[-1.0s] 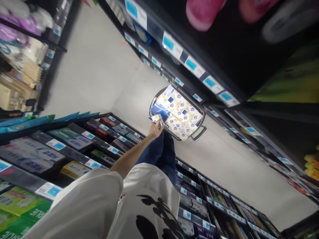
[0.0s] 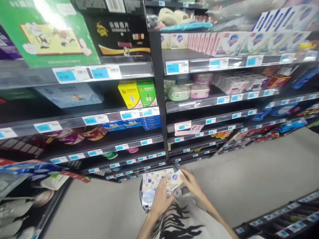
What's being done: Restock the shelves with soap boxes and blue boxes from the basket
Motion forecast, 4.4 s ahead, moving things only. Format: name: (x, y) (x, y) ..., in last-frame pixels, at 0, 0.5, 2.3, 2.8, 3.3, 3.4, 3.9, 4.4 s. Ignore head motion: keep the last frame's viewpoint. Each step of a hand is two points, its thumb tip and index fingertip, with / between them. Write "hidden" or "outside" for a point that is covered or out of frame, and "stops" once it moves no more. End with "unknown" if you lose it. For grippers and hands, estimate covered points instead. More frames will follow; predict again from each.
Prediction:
white and yellow soap box: (174, 181) (172, 180) hidden hidden (164, 192) (164, 191) (164, 190) (158, 190)
left hand: (171, 192)/(169, 175) (163, 186)/(160, 174) unknown
right hand: (180, 176)/(178, 170) (178, 185)/(177, 174) outside (173, 221)/(171, 227) (171, 191)/(171, 193) (171, 190)/(172, 196) (170, 186)/(175, 197) (167, 191)/(175, 203)

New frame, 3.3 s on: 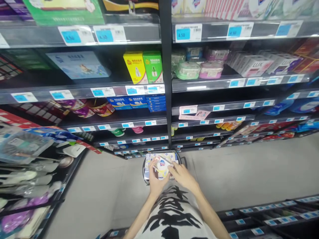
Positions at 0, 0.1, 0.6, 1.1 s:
left hand: (169, 172)/(157, 161) (169, 172)/(157, 161) (168, 170)/(156, 157) (150, 162)/(161, 159)
right hand: (169, 166)/(169, 169) (169, 166)/(169, 172) (168, 161)/(172, 172) (166, 166)/(172, 177)

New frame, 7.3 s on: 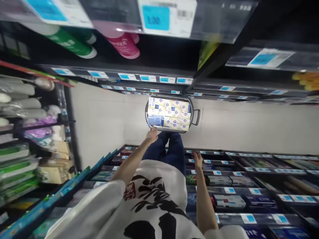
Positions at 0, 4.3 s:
white and yellow soap box: (156, 132) (291, 170)
left hand: (157, 135)/(159, 128) (299, 190)/(276, 147)
right hand: (193, 149)/(191, 150) (317, 195)/(275, 173)

